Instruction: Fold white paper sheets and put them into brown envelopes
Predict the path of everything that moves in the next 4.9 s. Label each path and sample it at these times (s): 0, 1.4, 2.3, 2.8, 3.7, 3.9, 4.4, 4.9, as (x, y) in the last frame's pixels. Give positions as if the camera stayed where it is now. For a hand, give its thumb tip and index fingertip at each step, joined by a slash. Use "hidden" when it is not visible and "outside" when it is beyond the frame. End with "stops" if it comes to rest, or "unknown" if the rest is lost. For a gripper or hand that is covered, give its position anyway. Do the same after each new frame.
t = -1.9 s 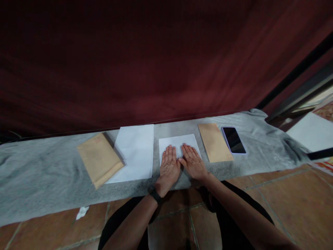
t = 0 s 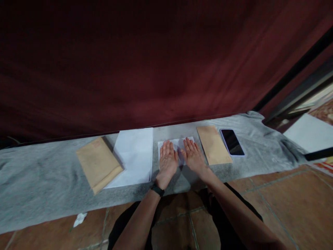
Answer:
folded white paper sheet: (178, 152) (178, 152) (178, 152) (185, 143) (181, 154) stops
left hand: (174, 153)/(170, 143) (171, 154)/(165, 145) (172, 155)/(167, 146) (177, 157)/(180, 145) (169, 165)/(176, 163) (171, 169)/(175, 165) (170, 158)/(170, 162) (171, 165)/(171, 165)
right hand: (182, 151)/(184, 142) (192, 148)/(195, 141) (191, 147)/(191, 144) (192, 147)/(191, 140) (195, 165)/(191, 161) (193, 165)/(191, 162) (193, 156)/(193, 158) unknown

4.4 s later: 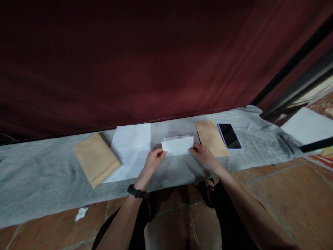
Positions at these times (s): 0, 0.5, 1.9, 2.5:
left hand: (167, 153)/(167, 156) (169, 159)/(168, 159) (165, 145)/(164, 148) (165, 144)/(164, 146)

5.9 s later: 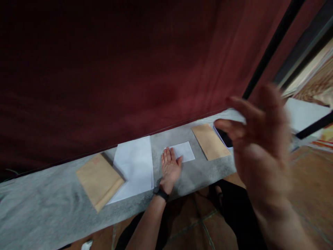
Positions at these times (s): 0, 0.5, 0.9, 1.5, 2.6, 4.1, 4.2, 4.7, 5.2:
left hand: (180, 158)/(171, 150) (178, 159)/(172, 150) (174, 160)/(167, 152) (166, 161)/(168, 151) (179, 160)/(172, 150) (187, 173)/(175, 161) (186, 174)/(173, 161) (182, 161)/(179, 150) (178, 160)/(175, 150)

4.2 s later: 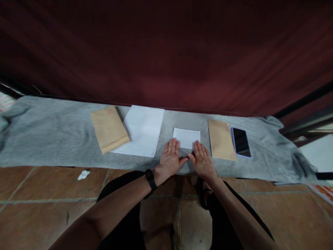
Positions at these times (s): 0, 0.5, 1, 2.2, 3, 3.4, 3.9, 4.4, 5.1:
left hand: (186, 158)/(178, 142) (187, 146)/(188, 135) (183, 143)/(183, 133) (183, 141)/(183, 131) (180, 142)/(184, 132) (183, 147)/(181, 136) (182, 150)/(184, 138) (180, 149)/(176, 137) (182, 153)/(178, 143)
right hand: (189, 156)/(194, 143) (189, 144)/(190, 135) (188, 144)/(190, 135) (189, 141)/(192, 132) (188, 143)/(190, 133) (190, 148)/(194, 137) (188, 152)/(191, 139) (191, 153)/(197, 140) (189, 155)/(193, 145)

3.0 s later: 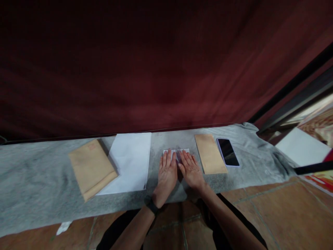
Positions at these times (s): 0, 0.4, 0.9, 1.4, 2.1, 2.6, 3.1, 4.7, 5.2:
left hand: (172, 166)/(173, 154) (175, 170)/(172, 158) (175, 174)/(175, 161) (173, 173)/(167, 161) (175, 177)/(170, 166) (178, 167)/(180, 155) (168, 159)/(166, 151) unknown
right hand: (180, 165)/(180, 154) (182, 170)/(184, 157) (181, 175)/(182, 161) (184, 175)/(187, 161) (183, 178)/(185, 166) (178, 165)/(178, 155) (181, 165)/(183, 154) (187, 161)/(187, 157) (190, 165)/(190, 158)

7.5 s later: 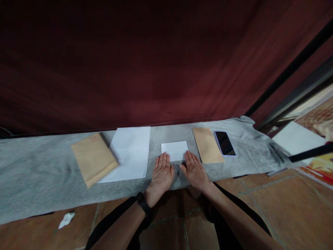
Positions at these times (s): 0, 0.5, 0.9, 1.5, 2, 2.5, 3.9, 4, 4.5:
left hand: (171, 166)/(169, 155) (180, 157)/(182, 145) (176, 156)/(176, 147) (176, 154)/(169, 145) (176, 155)/(174, 145) (175, 156)/(175, 146) (177, 162)/(178, 150) (177, 162)/(178, 151) (172, 158)/(169, 148)
right hand: (181, 165)/(184, 154) (177, 151)/(177, 143) (177, 152)/(178, 144) (181, 153)/(182, 144) (181, 149)/(180, 141) (177, 155)/(177, 146) (178, 160)/(178, 149) (178, 162)/(178, 151) (181, 164)/(183, 151)

